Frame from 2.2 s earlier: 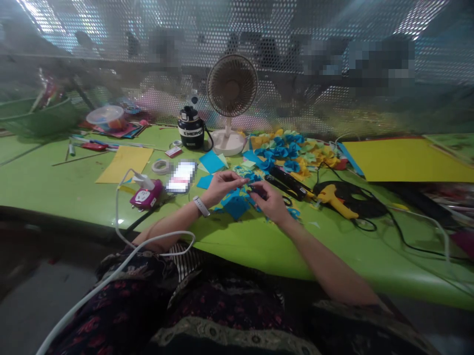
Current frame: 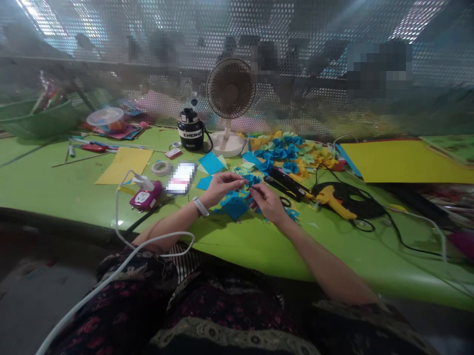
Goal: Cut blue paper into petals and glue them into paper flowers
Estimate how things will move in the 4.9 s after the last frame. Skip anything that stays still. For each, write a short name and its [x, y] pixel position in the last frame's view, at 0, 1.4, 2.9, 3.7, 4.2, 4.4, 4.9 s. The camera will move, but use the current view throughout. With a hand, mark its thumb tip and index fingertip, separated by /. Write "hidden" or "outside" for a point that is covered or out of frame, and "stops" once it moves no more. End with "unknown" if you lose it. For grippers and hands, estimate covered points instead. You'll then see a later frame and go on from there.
left hand: [245, 183]/[243, 183] [245, 183]/[242, 183] [247, 188]/[244, 189] [254, 191]/[252, 192] [249, 184]/[248, 186] stops
right hand: [250, 190]/[249, 191] [250, 190]/[247, 192] [254, 191]/[252, 187] [255, 183]/[257, 186] [261, 179]/[257, 188] [256, 183]/[256, 194] [254, 186]/[257, 197]

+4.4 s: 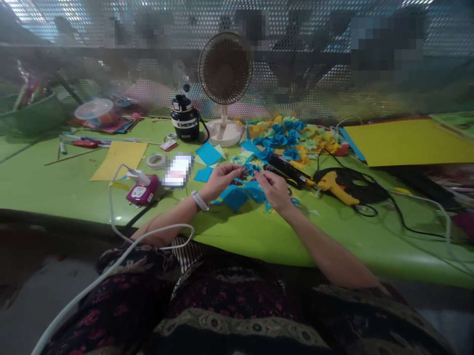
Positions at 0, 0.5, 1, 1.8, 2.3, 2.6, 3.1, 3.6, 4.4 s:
right hand: [256, 172]/[255, 184] [253, 176]/[257, 187] [252, 179]/[253, 189] [250, 181]/[250, 192] [247, 183]/[247, 179] [250, 180]/[248, 180] [247, 184]/[247, 179] stops

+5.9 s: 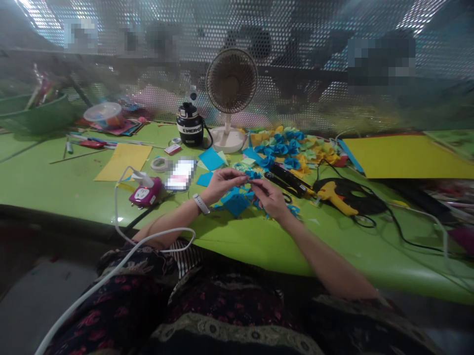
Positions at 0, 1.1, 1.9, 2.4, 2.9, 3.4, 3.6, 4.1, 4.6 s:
small rolled green paper strip: [250, 180] [250, 181] [247, 180] [247, 180] [247, 179] [248, 183] [247, 183] [240, 166] [241, 170]
left hand: [247, 179]/[245, 179] [248, 179]/[244, 179] [246, 174]/[241, 177] [244, 174]/[241, 176] [244, 174]/[241, 177] [247, 177]/[242, 179] [247, 178]/[242, 179] [240, 168]/[236, 171] [242, 172]/[239, 172]
right hand: [251, 187]/[248, 184] [251, 187]/[246, 187] [250, 187]/[246, 192] [247, 190]/[250, 185] [250, 187]/[249, 186] [249, 188]/[250, 193] [247, 190]/[250, 192] [247, 195]/[249, 197] [247, 211]/[248, 208]

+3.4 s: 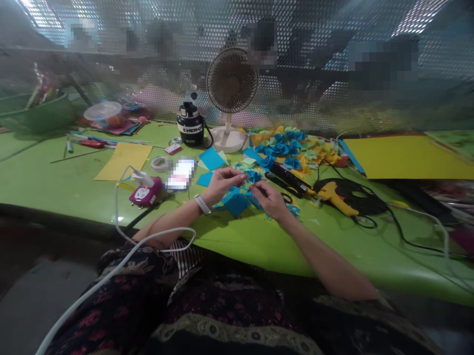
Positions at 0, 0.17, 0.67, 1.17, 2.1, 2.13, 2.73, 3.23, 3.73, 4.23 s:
yellow hot glue gun: [335, 197] [335, 197] [335, 197] [335, 197] hidden hidden [334, 195] [356, 179] [362, 164] [269, 173]
blue paper flower: [254, 177] [254, 177] [254, 177] [254, 177] [254, 177] [254, 177] [254, 177] [254, 177] [254, 177] [244, 171]
small rolled green paper strip: [248, 182] [248, 183] [240, 166] [242, 170] [244, 192] [245, 192] [240, 180] hidden hidden hidden
left hand: [247, 176]/[243, 179] [248, 178]/[243, 179] [241, 168]/[237, 170] [243, 172]/[239, 172] [244, 193]/[244, 194] [244, 193]/[244, 194] [239, 181]/[239, 180] [246, 181]/[248, 180] [245, 169]/[244, 170] [242, 175]/[241, 177]
right hand: [250, 188]/[250, 193] [248, 189]/[250, 192] [248, 195]/[250, 197] [248, 211]/[249, 208] [312, 176]/[312, 176] [317, 179]/[318, 178] [332, 204]/[333, 197] [344, 188]/[350, 184] [351, 158]/[353, 156] [255, 187]/[258, 185]

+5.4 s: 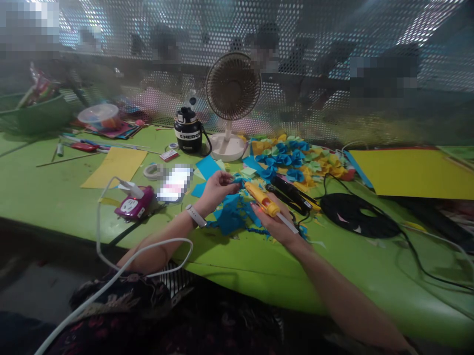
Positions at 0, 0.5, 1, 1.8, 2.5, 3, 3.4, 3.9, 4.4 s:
yellow hot glue gun: [262, 200] [263, 200] [262, 200] [263, 201] [314, 181] [343, 211] [340, 215] stops
right hand: [253, 205]/[259, 208] [253, 205]/[262, 210] [253, 204]/[263, 211] [252, 204]/[260, 210] [296, 187]/[311, 186] [336, 213]/[345, 213] [257, 206]/[254, 208] [249, 206]/[245, 204] [248, 200]/[246, 202]

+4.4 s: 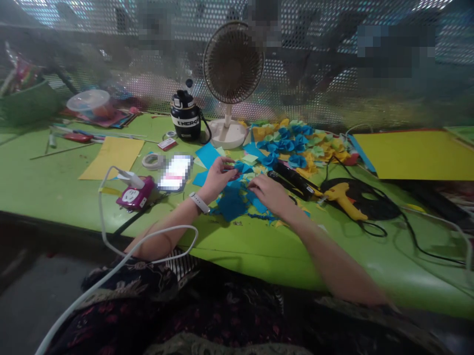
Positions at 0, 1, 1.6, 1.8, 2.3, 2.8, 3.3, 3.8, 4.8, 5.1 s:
blue paper flower: [241, 169] [251, 177] [254, 174] [254, 173] [253, 172] [250, 175] stops
left hand: [239, 170]/[232, 163] [254, 179]/[247, 182] [253, 174]/[249, 176] [253, 175]/[250, 178] [252, 177]/[247, 170] [249, 175]/[243, 167] [250, 176]/[244, 168] [251, 177]/[245, 168] [253, 179]/[246, 171] [254, 179]/[247, 172]
right hand: [251, 187]/[248, 190] [258, 177]/[251, 173] [258, 177]/[255, 172] [257, 177]/[255, 173] [260, 175]/[258, 175] [256, 181]/[257, 184] [259, 180]/[258, 183] [259, 180]/[258, 183] [260, 181]/[259, 177] [260, 182]/[259, 175]

